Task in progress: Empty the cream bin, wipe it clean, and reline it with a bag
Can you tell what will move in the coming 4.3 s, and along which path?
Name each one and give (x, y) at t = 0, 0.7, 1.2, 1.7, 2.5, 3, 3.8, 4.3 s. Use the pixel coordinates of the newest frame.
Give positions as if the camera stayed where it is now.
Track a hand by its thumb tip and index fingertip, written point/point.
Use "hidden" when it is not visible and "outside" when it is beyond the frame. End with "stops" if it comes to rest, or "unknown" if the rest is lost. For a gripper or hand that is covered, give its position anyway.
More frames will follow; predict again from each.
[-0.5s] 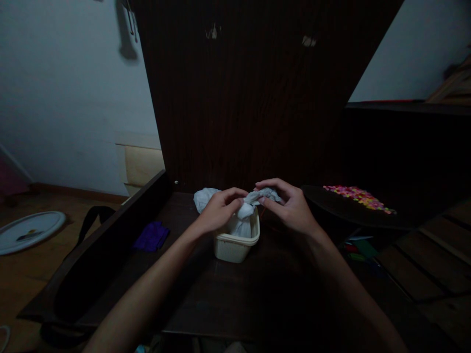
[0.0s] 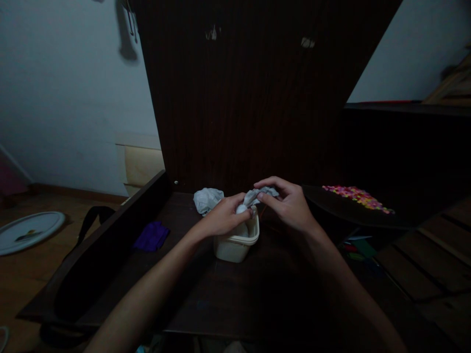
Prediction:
filled, knotted white plastic bag: (248, 209) (249, 210) (250, 207) (250, 210) (251, 207) (251, 207) (250, 196) (236, 198)
left hand: (253, 212)/(255, 210) (254, 210)/(253, 215) (256, 214)/(252, 220) (247, 218)/(249, 214) (248, 218)/(244, 222) (249, 216)/(238, 224) (254, 199)/(254, 196) (246, 179)/(252, 189)
right hand: (258, 194)/(254, 188) (250, 201)/(248, 192) (255, 190)/(255, 194) (264, 181)/(266, 185) (273, 176)/(275, 182) (276, 175)/(277, 179) (263, 170)/(263, 169) (251, 189)/(253, 183)

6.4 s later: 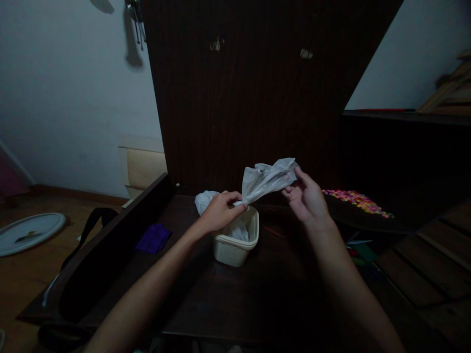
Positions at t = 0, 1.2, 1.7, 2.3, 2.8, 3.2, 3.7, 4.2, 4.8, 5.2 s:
cream plastic bin: (235, 245) (235, 245) (235, 245) (235, 245) (236, 233) (235, 233) stops
filled, knotted white plastic bag: (252, 194) (260, 220) (255, 211) (254, 208) (276, 188) (270, 190) (242, 197) (230, 198) stops
left hand: (247, 205)/(244, 209) (251, 217)/(247, 204) (243, 207)/(239, 214) (235, 206)/(234, 190) (235, 254)/(214, 200) (235, 256)/(214, 203) (233, 258)/(214, 209) (234, 258)/(214, 210) (219, 258)/(211, 210) (202, 219)/(203, 200)
right hand: (293, 170)/(291, 173) (253, 198)/(248, 198) (254, 196)/(253, 190) (259, 191)/(264, 187) (286, 168)/(294, 165) (277, 173)/(284, 172) (245, 192)/(248, 192) (232, 202)/(233, 199) (254, 198)/(245, 196) (260, 228)/(250, 204)

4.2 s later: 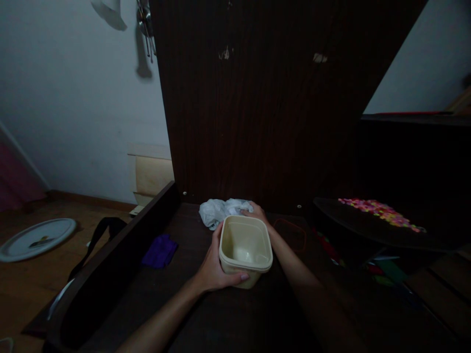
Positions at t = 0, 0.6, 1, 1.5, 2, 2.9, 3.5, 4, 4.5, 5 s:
empty crumpled white plastic bag: (212, 213) (212, 213) (213, 215) (209, 212) (196, 209) (222, 187) (252, 191) (259, 205) (254, 210) (258, 196)
left hand: (246, 278)/(223, 222) (230, 277)/(220, 222) (210, 231)/(211, 209) (204, 221)/(206, 218) (185, 196)/(187, 203) (203, 171)/(208, 176) (211, 155)/(218, 154) (222, 164)/(225, 163) (208, 187)/(217, 190) (223, 183)/(217, 147)
right hand: (241, 212)/(242, 208) (266, 210)/(256, 206) (275, 245)/(261, 216) (269, 249)/(260, 219) (263, 235)/(259, 212) (244, 184)/(243, 186) (278, 159)/(285, 154) unknown

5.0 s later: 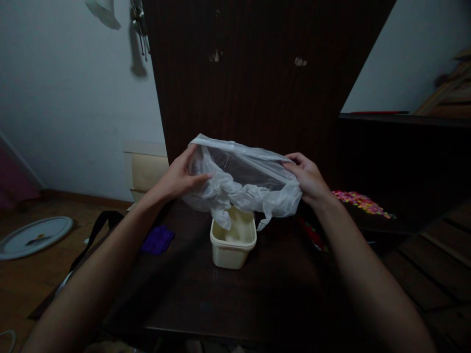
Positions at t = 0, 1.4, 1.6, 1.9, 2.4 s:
empty crumpled white plastic bag: (241, 183) (201, 178) (199, 199) stops
left hand: (213, 174)/(208, 142) (187, 189)/(195, 184) (191, 212)/(198, 203) (186, 207)/(189, 191) unknown
right hand: (278, 163)/(283, 160) (236, 192)/(230, 189) (236, 212)/(231, 201) (238, 227)/(234, 199) (239, 251)/(235, 200)

